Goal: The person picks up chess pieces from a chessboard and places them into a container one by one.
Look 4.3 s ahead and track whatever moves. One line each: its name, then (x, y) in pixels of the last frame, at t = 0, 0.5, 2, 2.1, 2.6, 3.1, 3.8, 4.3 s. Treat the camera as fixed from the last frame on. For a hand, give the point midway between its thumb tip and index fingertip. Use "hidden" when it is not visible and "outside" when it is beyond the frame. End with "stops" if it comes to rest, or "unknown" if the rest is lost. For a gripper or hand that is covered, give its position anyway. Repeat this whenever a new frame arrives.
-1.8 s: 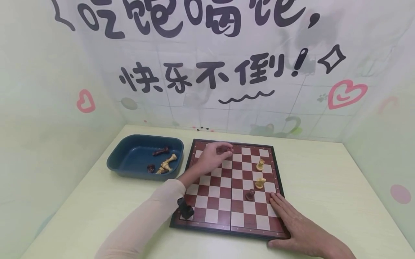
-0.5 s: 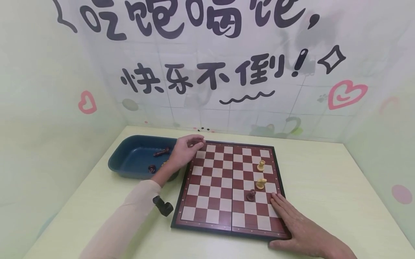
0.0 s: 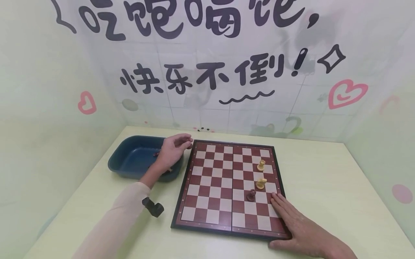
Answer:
dark brown chess piece: (189, 143) (175, 145) hidden hidden (174, 151) stops
left hand: (185, 139) (171, 141) (188, 144) (191, 145) (203, 152) (214, 153) (231, 168) (239, 177)

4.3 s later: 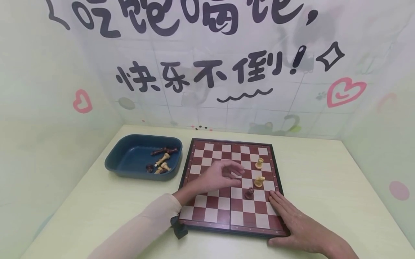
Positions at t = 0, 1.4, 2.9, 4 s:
dark brown chess pawn: (249, 194) (251, 192) (246, 183) (226, 173)
left hand: (237, 176) (249, 194) (241, 183) (221, 173)

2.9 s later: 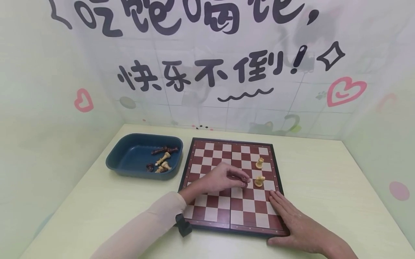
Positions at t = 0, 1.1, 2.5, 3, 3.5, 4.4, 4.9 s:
dark brown chess pawn: (247, 182) (226, 172) (208, 162) (202, 159) (193, 155) (182, 151) (174, 151)
left hand: (242, 182) (222, 172) (202, 162) (197, 159) (189, 154) (178, 150) (168, 149)

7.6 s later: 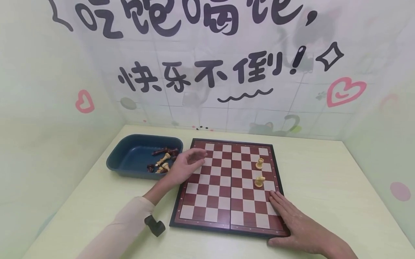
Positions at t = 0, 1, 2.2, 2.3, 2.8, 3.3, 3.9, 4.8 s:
left hand: (200, 157) (215, 157) (238, 168) (241, 169) (251, 173) (258, 178) stops

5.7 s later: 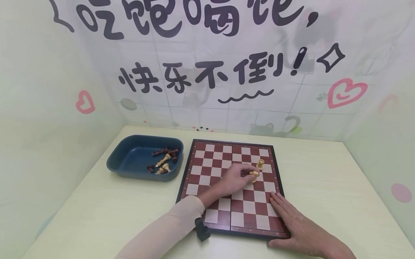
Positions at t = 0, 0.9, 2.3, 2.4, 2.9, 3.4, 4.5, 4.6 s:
cream chess knight: (254, 176) (247, 172) (228, 168) (227, 167) (222, 165) (214, 161) (197, 156) (193, 154)
left hand: (252, 174) (244, 169) (227, 165) (226, 165) (220, 162) (212, 158) (194, 153) (190, 151)

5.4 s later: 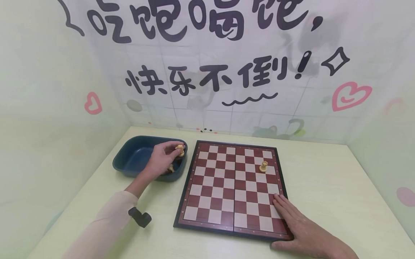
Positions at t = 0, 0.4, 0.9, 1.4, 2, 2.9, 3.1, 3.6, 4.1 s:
cream chess knight: (180, 150) (175, 152) (175, 167) stops
left hand: (178, 147) (172, 148) (174, 147) (188, 147) (203, 147) (225, 148) (229, 149) (238, 154) (243, 156)

